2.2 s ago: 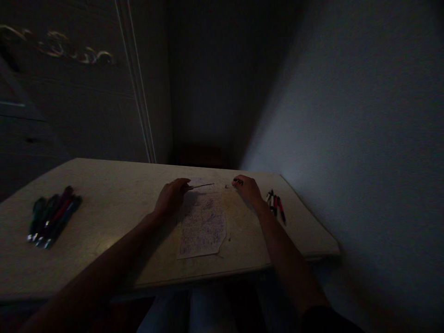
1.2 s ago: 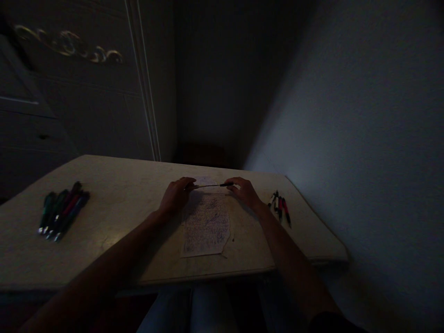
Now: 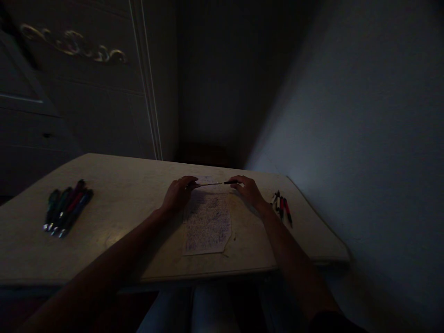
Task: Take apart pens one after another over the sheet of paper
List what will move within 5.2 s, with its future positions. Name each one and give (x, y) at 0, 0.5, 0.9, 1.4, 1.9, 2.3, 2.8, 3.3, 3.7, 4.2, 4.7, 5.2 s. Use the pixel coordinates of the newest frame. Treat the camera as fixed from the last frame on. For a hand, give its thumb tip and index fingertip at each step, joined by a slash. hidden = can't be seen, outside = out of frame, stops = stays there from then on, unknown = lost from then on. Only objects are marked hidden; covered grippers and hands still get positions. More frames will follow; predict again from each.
white pen barrel with black grip: (232, 182) (226, 186) (222, 187) (216, 188) stops
left hand: (195, 185)/(199, 181) (199, 188)/(202, 184) (200, 190)/(204, 187) (201, 188)/(203, 183) (201, 178)/(196, 177) (201, 185)/(201, 178) (201, 182)/(201, 178) (199, 177)/(199, 186) (204, 185)/(199, 173) (203, 187)/(200, 179) (202, 184)/(200, 185) (202, 183)/(200, 186)
right hand: (231, 185)/(228, 182) (224, 188)/(220, 185) (220, 189)/(217, 186) (218, 189)/(217, 188) (221, 186)/(220, 183) stops

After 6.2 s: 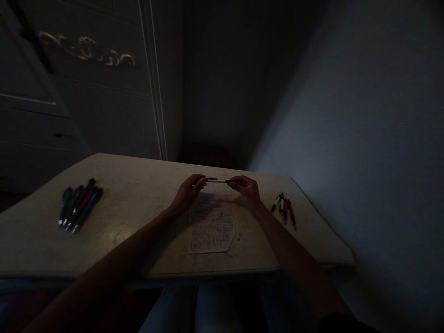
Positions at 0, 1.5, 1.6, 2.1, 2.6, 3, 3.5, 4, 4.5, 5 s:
white pen barrel with black grip: (220, 181) (218, 187) (217, 188) (213, 185) (211, 186) (212, 185) (212, 186) (212, 186) (213, 185) (215, 183)
right hand: (228, 184)/(230, 181) (227, 186)/(226, 186) (236, 179)/(228, 176) (235, 188)/(232, 188) (229, 186)/(228, 184) (229, 187)/(228, 185) (227, 188)/(227, 186) (226, 188)/(226, 185) (226, 186)/(226, 187) (229, 183)/(229, 185)

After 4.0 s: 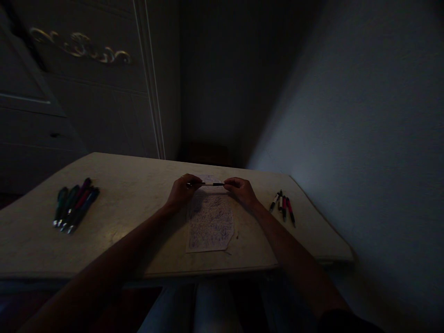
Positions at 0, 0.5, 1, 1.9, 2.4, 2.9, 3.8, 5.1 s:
white pen barrel with black grip: (210, 184) (211, 184) (213, 181) (215, 179) (214, 181) (213, 182) (214, 181) (200, 174)
left hand: (201, 184)/(201, 184) (202, 184)/(201, 182) (197, 174)/(198, 181) (201, 176)/(201, 187) (201, 182)/(201, 174) (198, 186)/(199, 173) (202, 178)/(201, 175) (185, 168)/(183, 170)
right hand: (224, 186)/(225, 184) (224, 184)/(224, 185) (227, 181)/(227, 183) (229, 178)/(229, 182) (229, 179)/(228, 183) (228, 180)/(228, 185) (230, 177)/(229, 184) (236, 175)/(232, 188)

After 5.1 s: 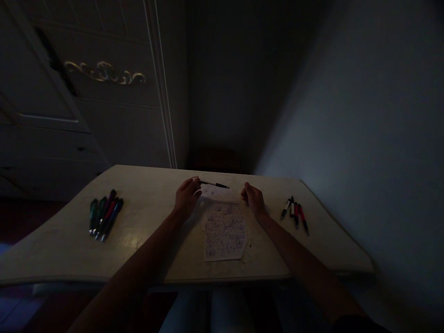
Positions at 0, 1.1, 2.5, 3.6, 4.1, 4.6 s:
white pen barrel with black grip: (212, 184) (197, 202) (194, 206) (194, 201) (202, 198) (210, 197)
left hand: (198, 179)/(197, 180) (190, 182)/(190, 180) (184, 185)/(187, 180) (182, 181)/(185, 182) (191, 177)/(196, 178) (202, 180)/(206, 181)
right hand: (246, 183)/(243, 195) (234, 176)/(234, 177) (254, 182)/(245, 196) (253, 182)/(244, 195) (229, 199)/(225, 203) (212, 213)/(213, 205)

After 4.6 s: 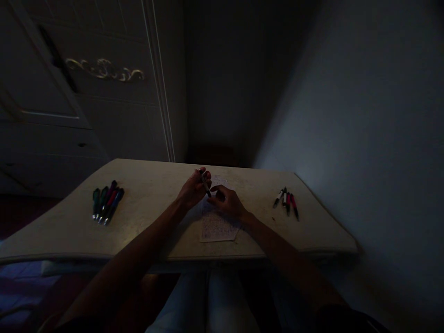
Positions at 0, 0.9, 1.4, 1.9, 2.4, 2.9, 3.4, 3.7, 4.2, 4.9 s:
white pen barrel with black grip: (206, 186) (251, 179) (247, 182) (245, 184) (246, 183) stops
left hand: (199, 170)/(202, 170) (199, 179)/(196, 172) (200, 186)/(197, 181) (206, 190)/(207, 189) stops
right hand: (207, 200)/(209, 193) (241, 180)/(240, 185) stops

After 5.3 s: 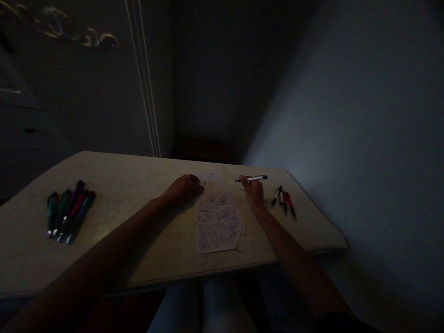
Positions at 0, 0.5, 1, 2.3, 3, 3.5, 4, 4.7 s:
white pen barrel with black grip: (252, 179) (249, 180) (246, 181) (248, 179) (247, 178) (245, 179) stops
left hand: (201, 190)/(203, 189) (200, 188)/(204, 188) (192, 183)/(195, 180) (181, 166)/(172, 180) (186, 166)/(178, 180) (187, 169)/(180, 180) (186, 166)/(176, 181) (188, 170)/(175, 186)
right hand: (241, 176)/(240, 181) (238, 178)/(237, 183) (234, 180)/(234, 185) (238, 176)/(236, 185) (237, 176)/(238, 187) (236, 177)/(239, 189) (234, 178)/(238, 190) (233, 181)/(238, 193)

